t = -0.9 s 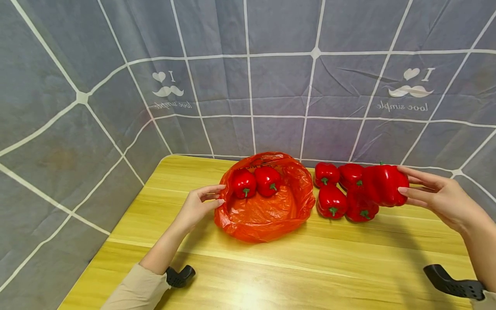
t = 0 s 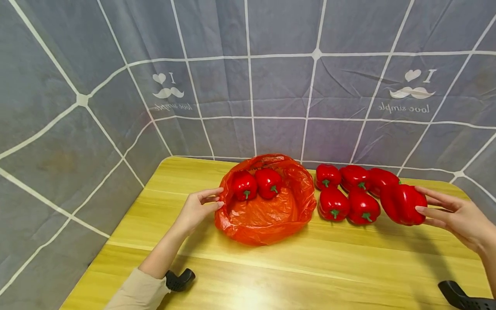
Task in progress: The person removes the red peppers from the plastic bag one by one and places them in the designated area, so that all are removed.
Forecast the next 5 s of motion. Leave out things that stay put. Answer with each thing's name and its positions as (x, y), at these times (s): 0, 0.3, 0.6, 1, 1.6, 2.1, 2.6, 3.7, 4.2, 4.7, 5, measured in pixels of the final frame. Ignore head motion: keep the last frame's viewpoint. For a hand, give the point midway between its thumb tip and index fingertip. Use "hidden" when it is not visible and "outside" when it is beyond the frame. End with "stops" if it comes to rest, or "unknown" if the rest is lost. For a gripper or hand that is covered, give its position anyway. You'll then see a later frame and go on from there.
red bell pepper: (404, 204) (404, 212) (402, 217) (398, 216) (396, 211) (395, 210) stops
right hand: (416, 200) (415, 208) (411, 212) (405, 212) (402, 207) (398, 205) (399, 205) (388, 182) (343, 167) (304, 158) (285, 158)

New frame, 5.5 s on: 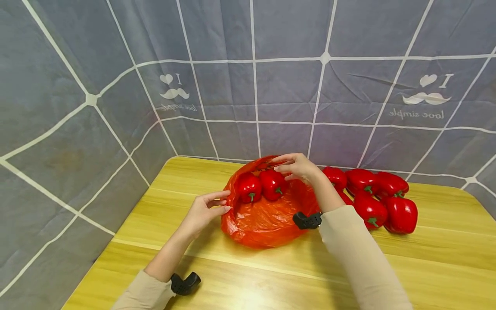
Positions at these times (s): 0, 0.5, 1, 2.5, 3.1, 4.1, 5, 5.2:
red bell pepper: (272, 185) (273, 185) (272, 185) (272, 194) (270, 196) (271, 197) (286, 185) (294, 186)
right hand: (272, 165) (271, 171) (269, 173) (271, 186) (271, 187) (271, 187) (293, 176) (302, 177)

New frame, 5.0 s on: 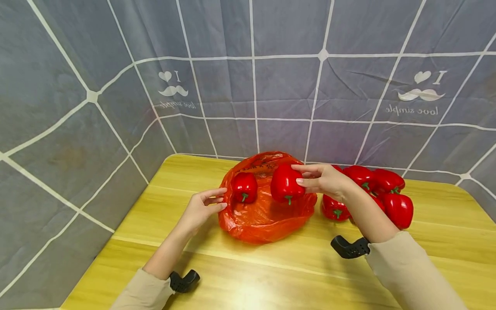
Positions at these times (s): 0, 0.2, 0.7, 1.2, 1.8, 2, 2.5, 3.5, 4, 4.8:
red bell pepper: (288, 183) (296, 184) (326, 201) (340, 224) (342, 239) stops
right hand: (293, 174) (302, 175) (330, 190) (344, 211) (349, 230) (350, 232) (350, 232) (346, 231) stops

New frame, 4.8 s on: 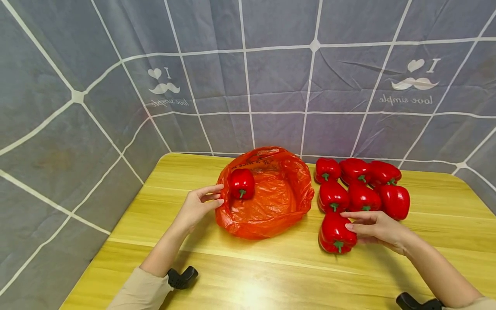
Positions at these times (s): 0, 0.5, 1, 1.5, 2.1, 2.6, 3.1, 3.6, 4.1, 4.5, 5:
red bell pepper: (242, 183) (242, 183) (242, 183) (242, 183) (242, 183) (242, 183) (242, 183) (242, 185) (243, 186) (247, 184) (254, 181)
right hand: (341, 221) (348, 212) (335, 186) (299, 164) (265, 159) (252, 164) (245, 169) (242, 172) (244, 175) (248, 173) (255, 170)

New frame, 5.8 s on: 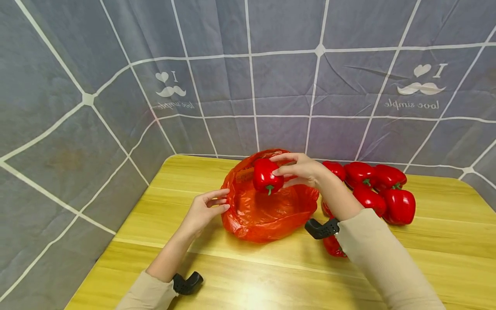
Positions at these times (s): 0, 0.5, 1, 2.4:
red bell pepper: (268, 177) (295, 170) (336, 176) hidden
right hand: (270, 167) (299, 162) (346, 170) unknown

